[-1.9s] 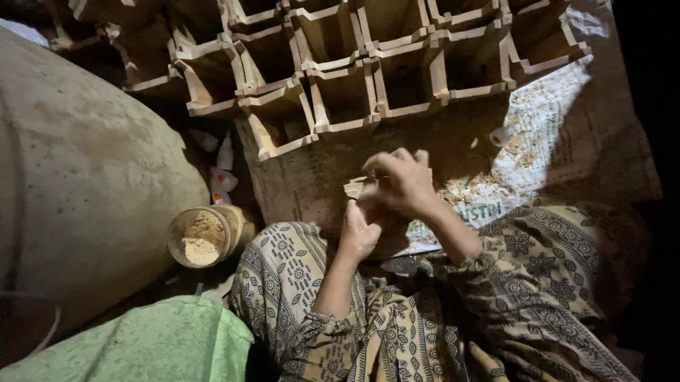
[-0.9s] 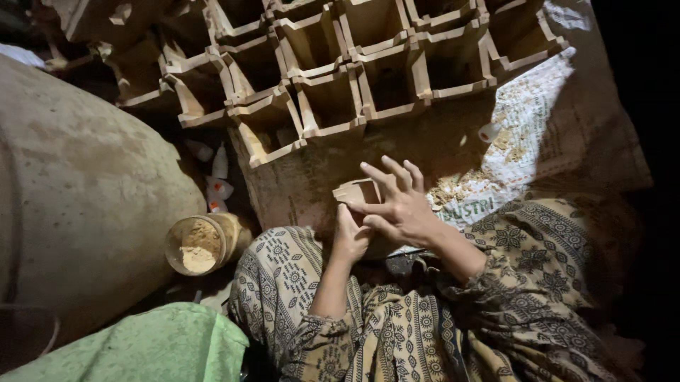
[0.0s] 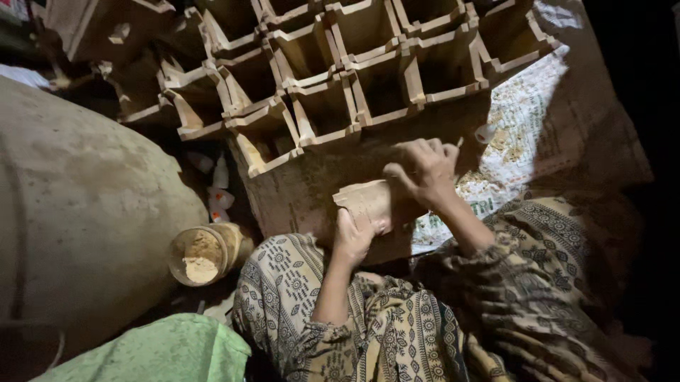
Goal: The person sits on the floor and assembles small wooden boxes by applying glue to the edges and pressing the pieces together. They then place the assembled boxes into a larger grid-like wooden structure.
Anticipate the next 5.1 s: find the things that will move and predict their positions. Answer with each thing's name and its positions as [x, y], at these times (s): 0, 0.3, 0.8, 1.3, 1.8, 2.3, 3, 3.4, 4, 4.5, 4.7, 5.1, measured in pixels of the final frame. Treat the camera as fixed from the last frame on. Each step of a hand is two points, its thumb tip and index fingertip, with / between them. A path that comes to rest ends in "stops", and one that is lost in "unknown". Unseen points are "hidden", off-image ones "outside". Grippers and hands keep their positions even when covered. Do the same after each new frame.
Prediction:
small wooden box: [374, 208] [370, 207] [357, 202] [374, 207] [373, 207] [350, 202] [370, 207] [370, 209] [368, 213] [375, 209] stops
left hand: [382, 222]/[357, 218] [379, 222]/[355, 215] [360, 221]/[336, 213] [379, 227]/[351, 217] [377, 224]/[351, 216] [361, 224]/[329, 220] [373, 230]/[344, 221] [380, 227]/[357, 219] [360, 236]/[357, 217] [380, 224]/[353, 219] [383, 228]/[356, 221] [379, 231]/[356, 219]
right hand: [391, 168]/[396, 149] [393, 175]/[397, 159] [452, 185]/[448, 179] [435, 187]/[436, 186] [404, 183]/[409, 176] [453, 159]/[455, 152] [439, 186]/[439, 188] [396, 205]/[392, 193] [355, 188]/[362, 184] [430, 180]/[432, 181] [431, 193]/[434, 194] [404, 186]/[405, 184]

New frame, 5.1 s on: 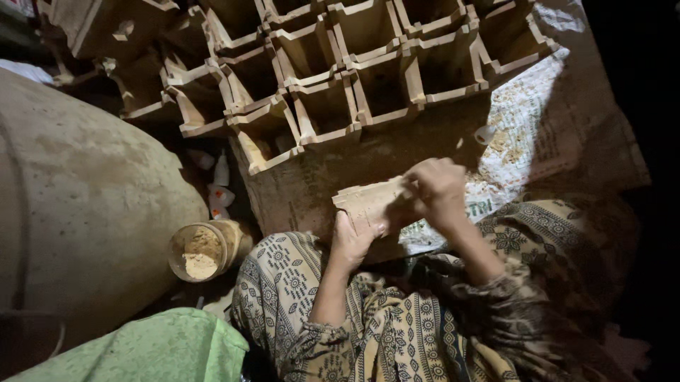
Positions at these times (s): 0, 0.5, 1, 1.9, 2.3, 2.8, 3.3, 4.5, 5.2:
left hand: [380, 230]/[358, 218] [368, 229]/[361, 214] [368, 234]/[360, 218] [369, 234]/[357, 223] [380, 232]/[358, 223] [381, 228]/[357, 221] [381, 230]/[357, 224] [372, 229]/[344, 224] [372, 225]/[349, 222]
right hand: [407, 186]/[407, 183] [372, 216]/[355, 205] [371, 216]/[356, 208] [352, 228]/[343, 215] [404, 186]/[403, 180] [428, 192]/[429, 194] [392, 195]/[397, 189] [421, 191]/[418, 190] [407, 189]/[410, 183]

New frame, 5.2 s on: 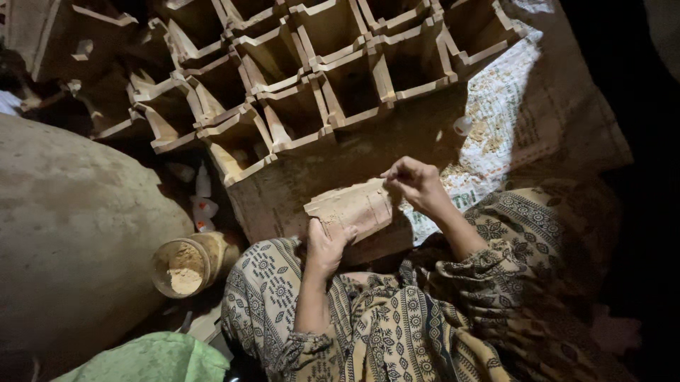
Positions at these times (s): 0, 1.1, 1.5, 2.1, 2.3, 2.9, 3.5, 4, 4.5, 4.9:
small wooden box: [352, 213] [337, 208] [355, 212] [354, 213] [356, 214] [357, 213] [352, 213] [353, 213] [358, 213] [352, 213]
right hand: [386, 188]/[388, 182] [433, 154]/[441, 155] [395, 174]/[396, 175] [369, 187]/[374, 181] [358, 203]/[365, 184] [412, 177]/[409, 157] [393, 189]/[393, 180] [379, 174]/[380, 166] [426, 172]/[426, 173] [365, 187]/[364, 189]

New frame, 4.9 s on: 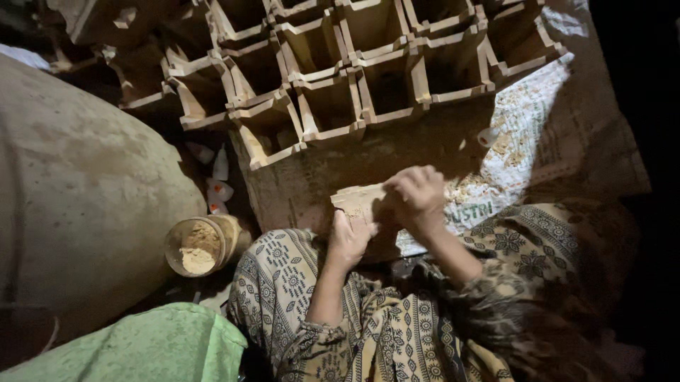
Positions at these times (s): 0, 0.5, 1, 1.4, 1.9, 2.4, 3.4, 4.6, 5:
left hand: [376, 224]/[359, 217] [371, 229]/[359, 222] [371, 237]/[357, 222] [368, 235]/[359, 221] [364, 238]/[357, 224] [370, 237]/[358, 229] [366, 240]/[359, 230] [369, 234]/[357, 227] [376, 226]/[354, 223]
right hand: [388, 186]/[388, 188] [368, 222]/[363, 209] [367, 229]/[358, 202] [365, 230]/[359, 205] [361, 230]/[356, 216] [376, 219]/[374, 196] [364, 189]/[368, 175] [361, 189]/[368, 167] [472, 192]/[469, 182]

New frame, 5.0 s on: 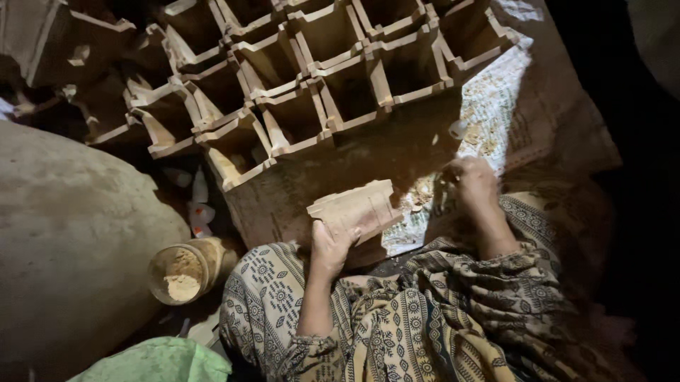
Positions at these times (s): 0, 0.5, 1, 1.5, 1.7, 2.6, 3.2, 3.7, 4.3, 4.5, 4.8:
right hand: [450, 185]/[446, 175] [416, 177]/[418, 175] [383, 203]/[384, 182] [441, 186]/[437, 178] [435, 189]/[430, 188] [379, 190]/[384, 176] [412, 186]/[415, 178] [372, 185]/[376, 171] [425, 191]/[420, 188] [416, 186]/[415, 183] [370, 204]/[373, 197]

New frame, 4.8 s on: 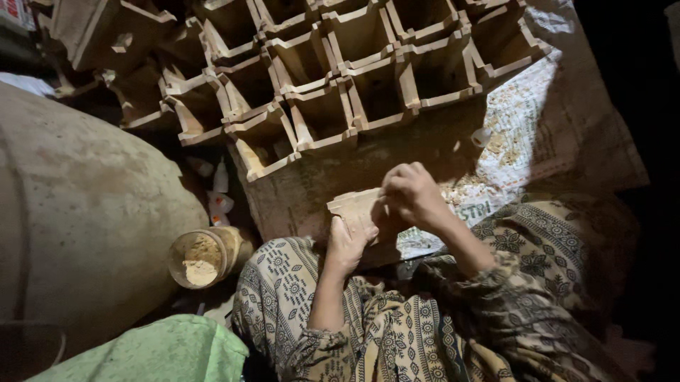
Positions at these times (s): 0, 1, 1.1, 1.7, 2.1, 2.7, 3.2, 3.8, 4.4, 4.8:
small white glue bottle: [480, 138] [480, 138] [482, 135] [440, 176] [446, 172] [433, 184] [417, 201] [421, 194] [425, 182] [424, 183]
right hand: [388, 204]/[392, 197] [480, 147]/[506, 127] [483, 145]/[497, 128] [435, 178]/[440, 164] [428, 186]/[438, 173] [412, 190]/[425, 183] [395, 210]/[410, 200] [399, 205]/[412, 198] [419, 196]/[415, 170] [413, 195]/[414, 174]

